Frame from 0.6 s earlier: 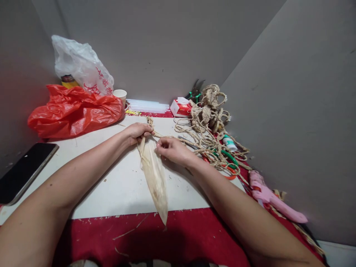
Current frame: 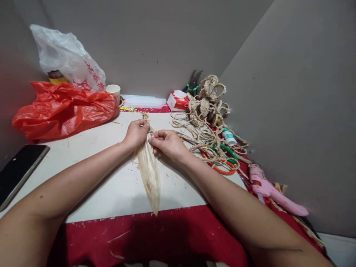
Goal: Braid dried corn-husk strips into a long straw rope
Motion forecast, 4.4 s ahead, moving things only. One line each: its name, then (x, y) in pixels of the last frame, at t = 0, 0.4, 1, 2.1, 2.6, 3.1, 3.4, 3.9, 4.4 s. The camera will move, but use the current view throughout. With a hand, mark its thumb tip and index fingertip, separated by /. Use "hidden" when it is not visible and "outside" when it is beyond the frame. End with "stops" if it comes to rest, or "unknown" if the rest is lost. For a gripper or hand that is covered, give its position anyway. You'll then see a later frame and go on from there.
wide dried corn husk: (149, 174) (140, 181) (146, 181) hidden (166, 173) (80, 145) stops
braided corn-husk rope: (147, 122) (147, 122) (147, 121) hidden (141, 120) (143, 132) (145, 123) stops
right hand: (149, 142)/(152, 142) (148, 146)/(150, 147) (153, 144)/(154, 147) (229, 101)/(238, 112) (161, 158)/(181, 160) (132, 110)/(133, 113) (156, 127)/(160, 129) (158, 130)/(158, 134) (155, 130)/(156, 122)

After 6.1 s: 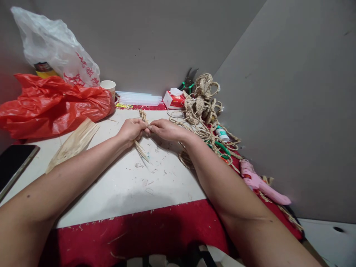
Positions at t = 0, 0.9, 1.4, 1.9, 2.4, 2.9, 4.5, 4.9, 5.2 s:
left hand: (148, 125)/(145, 127) (145, 132)/(148, 131) (148, 134)/(147, 137) unknown

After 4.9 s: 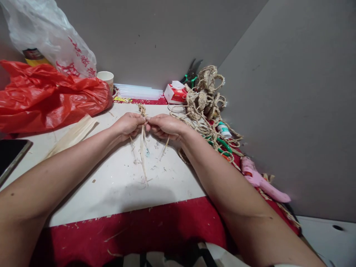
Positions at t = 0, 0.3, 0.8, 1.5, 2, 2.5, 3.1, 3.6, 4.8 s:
left hand: (148, 121)/(146, 126) (147, 118)/(146, 124) (147, 130)/(149, 134) (148, 124)/(149, 128) (148, 128)/(147, 132) (148, 129)/(145, 131) (148, 132)/(142, 131) (151, 127)/(144, 128) unknown
right hand: (144, 119)/(149, 128) (146, 118)/(150, 124) (145, 124)/(154, 126) (147, 126)/(151, 126) (147, 131)/(152, 135) (152, 128)/(154, 134) (147, 141)/(148, 145) (147, 120)/(152, 131) (144, 130)/(146, 132)

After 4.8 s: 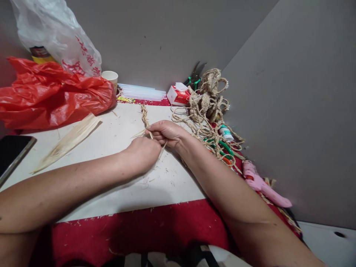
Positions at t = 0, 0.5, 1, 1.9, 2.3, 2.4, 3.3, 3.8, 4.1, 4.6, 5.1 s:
wide dried corn husk: (69, 141) (69, 141) (61, 147) (141, 162) (143, 166) (143, 166) (71, 139) (2, 113) (55, 132) stops
right hand: (147, 130)/(150, 132) (148, 128)/(152, 130) (146, 128)/(150, 131) (145, 126)/(153, 131) (144, 131)/(155, 133) (145, 130)/(155, 133) (150, 131)/(156, 133) (147, 127)/(157, 129) (147, 123)/(156, 126) (149, 123)/(150, 128) (148, 125)/(154, 127)

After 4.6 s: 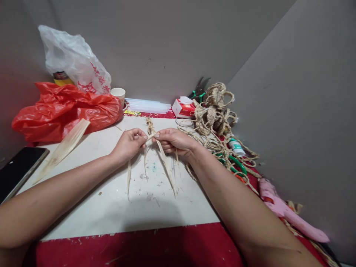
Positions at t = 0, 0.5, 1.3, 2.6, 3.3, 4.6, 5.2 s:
left hand: (150, 137)/(147, 140) (153, 142)/(148, 143) (148, 142)/(148, 144) (150, 145)/(147, 148) (152, 142)/(150, 145) (150, 143)/(151, 146) (152, 155)/(152, 151)
right hand: (154, 138)/(155, 142) (152, 139)/(159, 142) (150, 139)/(157, 144) (154, 147)/(158, 152) (150, 152)/(150, 155) (151, 141)/(153, 145) (147, 146)/(155, 147)

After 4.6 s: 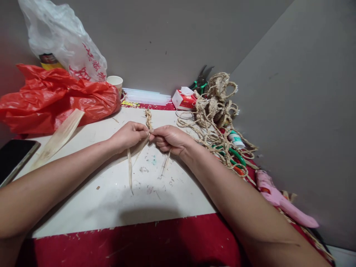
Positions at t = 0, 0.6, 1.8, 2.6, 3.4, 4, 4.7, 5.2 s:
left hand: (150, 135)/(150, 138) (152, 147)/(152, 143) (151, 138)/(149, 142) (150, 136)/(143, 141) (152, 138)/(149, 144) (149, 145)/(147, 147) (147, 130)/(148, 129) (148, 135)/(150, 142)
right hand: (150, 133)/(153, 137) (147, 138)/(156, 139) (152, 140)/(157, 144) (147, 145)/(155, 153) (149, 135)/(158, 142) (148, 138)/(159, 140) (151, 135)/(153, 139) (150, 139)/(153, 143)

